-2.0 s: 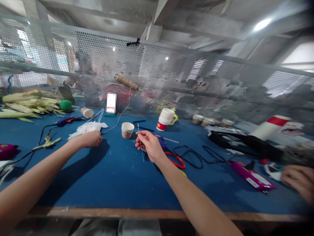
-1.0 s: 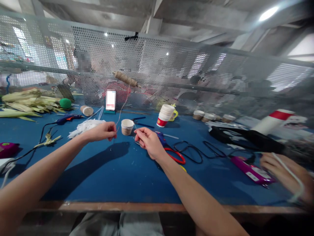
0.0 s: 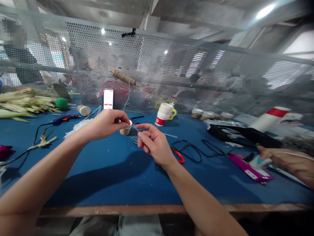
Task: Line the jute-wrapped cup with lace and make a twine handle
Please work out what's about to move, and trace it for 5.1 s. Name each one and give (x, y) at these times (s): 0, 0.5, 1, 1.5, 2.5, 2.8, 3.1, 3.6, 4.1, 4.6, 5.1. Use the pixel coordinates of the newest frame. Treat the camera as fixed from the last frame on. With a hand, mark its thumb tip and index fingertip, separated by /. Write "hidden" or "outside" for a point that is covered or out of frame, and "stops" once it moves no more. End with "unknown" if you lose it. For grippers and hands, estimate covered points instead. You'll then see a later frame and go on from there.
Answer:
thin metal wire: (137, 130) (135, 133) (135, 134) (135, 134) (134, 132) (135, 130) (136, 130) (134, 134) (133, 135) (134, 133) (132, 134)
right hand: (138, 133)/(136, 128) (135, 135)/(134, 131) (135, 135)/(133, 131) (135, 137)/(132, 132) (137, 135)/(132, 132) (138, 133)/(134, 130) (139, 132)/(134, 130) (137, 136)/(132, 133) (135, 137)/(130, 135) stops

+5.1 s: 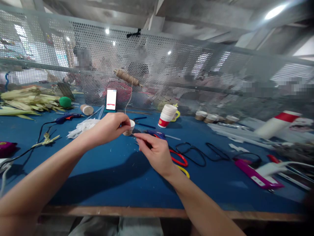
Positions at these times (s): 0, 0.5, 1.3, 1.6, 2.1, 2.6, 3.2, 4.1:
thin metal wire: (135, 136) (135, 134) (135, 135) (134, 135) (138, 133) (139, 133) (134, 140) (141, 131)
left hand: (127, 126)/(128, 128) (127, 126)/(128, 130) (127, 125)/(128, 128) (127, 127)/(128, 129) (131, 130)/(130, 132) (133, 128)/(130, 130) (132, 132)/(131, 134) (138, 127)/(135, 130)
right hand: (138, 139)/(132, 135) (139, 138)/(133, 135) (139, 140)/(132, 135) (139, 140)/(132, 136) (140, 136)/(136, 133) (142, 135)/(138, 132) (137, 142)/(132, 141) (143, 133)/(139, 130)

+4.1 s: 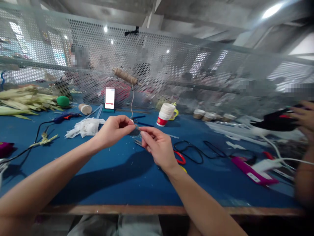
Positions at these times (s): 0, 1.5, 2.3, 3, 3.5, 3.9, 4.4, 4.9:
right hand: (141, 132)/(137, 129) (143, 137)/(140, 135) (137, 134)/(139, 136) (139, 133)/(139, 136) (138, 134)/(139, 130) (139, 135)/(137, 129) (139, 133)/(138, 132) (140, 131)/(140, 132)

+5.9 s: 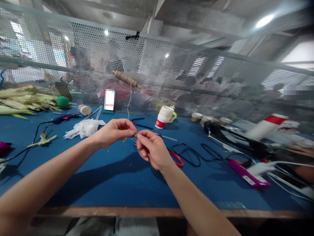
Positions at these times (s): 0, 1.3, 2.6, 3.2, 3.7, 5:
thin metal wire: (138, 134) (138, 135) (144, 154) (138, 136) stops

